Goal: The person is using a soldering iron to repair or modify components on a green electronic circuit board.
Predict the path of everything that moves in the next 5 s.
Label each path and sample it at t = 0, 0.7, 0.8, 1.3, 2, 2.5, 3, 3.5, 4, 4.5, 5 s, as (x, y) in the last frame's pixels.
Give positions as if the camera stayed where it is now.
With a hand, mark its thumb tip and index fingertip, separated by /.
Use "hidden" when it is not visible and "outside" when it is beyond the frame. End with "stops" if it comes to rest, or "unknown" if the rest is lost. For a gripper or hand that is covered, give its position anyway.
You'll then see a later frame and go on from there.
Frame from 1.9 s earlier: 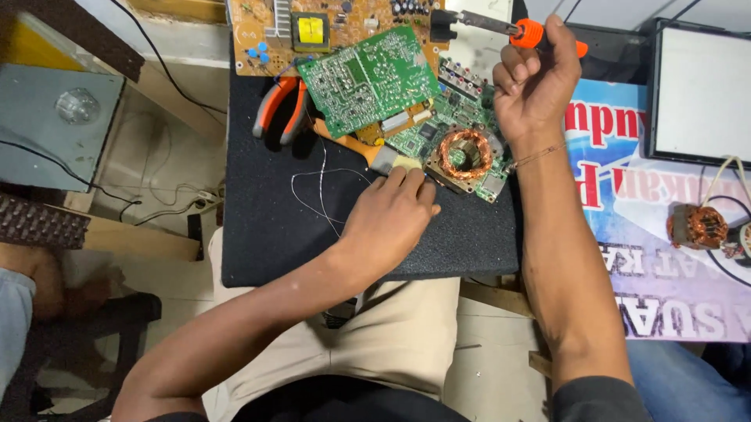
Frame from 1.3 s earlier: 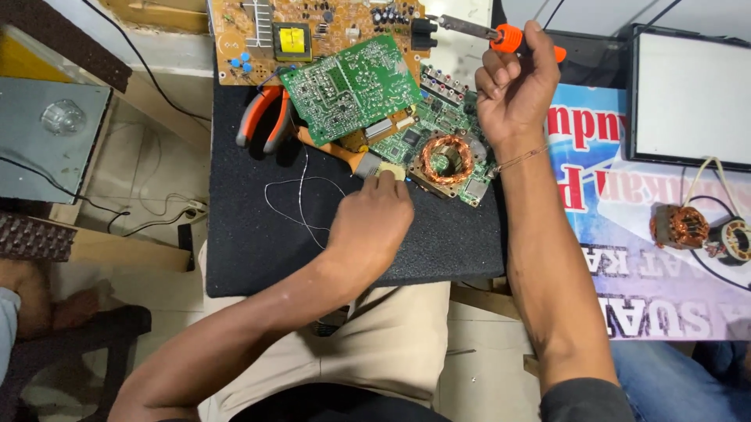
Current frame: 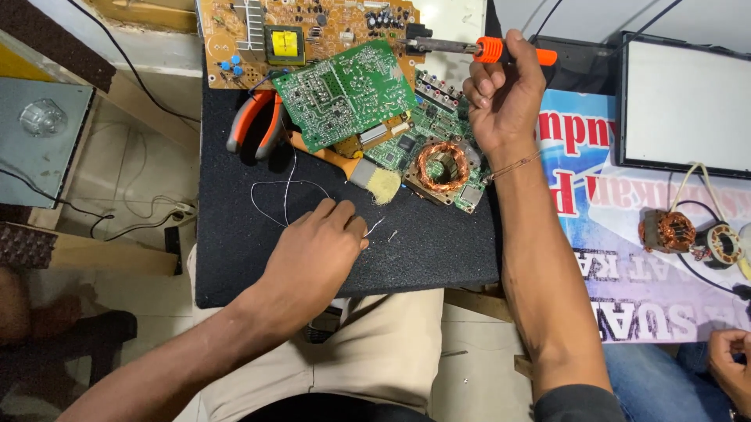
orange-handled soldering iron: (488, 49) (487, 50) (489, 50) (485, 51) (464, 58) (459, 60) stops
thin silver solder wire: (286, 193) (276, 185) (271, 182) (243, 171) (220, 144) stops
left hand: (362, 244)/(354, 241) (317, 232)/(331, 230) (319, 228)/(329, 228) (335, 182)/(322, 180) (328, 79)/(327, 92) stops
right hand: (509, 37)/(509, 59) (509, 36)/(499, 54) (511, 36)/(494, 52) (505, 38)/(506, 59) (480, 43)/(494, 66) (475, 43)/(491, 68) (472, 43)/(487, 68) stops

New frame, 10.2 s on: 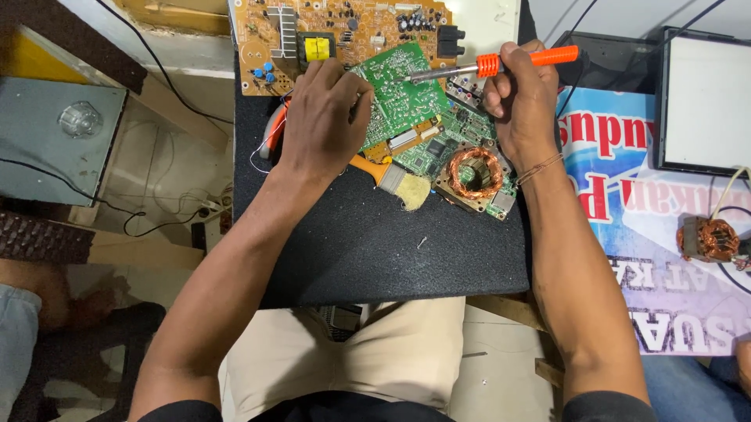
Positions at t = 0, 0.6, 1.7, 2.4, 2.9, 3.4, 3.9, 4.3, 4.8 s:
orange-handled soldering iron: (488, 64) (488, 65) (489, 67) (494, 72) (522, 80) stops
thin silver solder wire: (257, 150) (257, 150) (257, 152) (282, 98) (297, 83) (296, 87) (295, 103) stops
bright green circuit board: (388, 94) (388, 94) (387, 96) (394, 106) (412, 117) (416, 119) (422, 119) stops
left hand: (363, 91)/(358, 101) (364, 90)/(358, 100) (365, 90)/(360, 73) (379, 79)/(367, 67) (401, 79)/(390, 68) (404, 79)/(399, 71) (402, 89)/(392, 108) stops
right hand: (503, 48)/(519, 71) (503, 48)/(517, 69) (504, 50)/(520, 72) (509, 56)/(524, 80) (543, 60)/(545, 81) (535, 62)/(540, 92) (532, 61)/(539, 87) (534, 60)/(540, 84) (535, 57)/(536, 78)

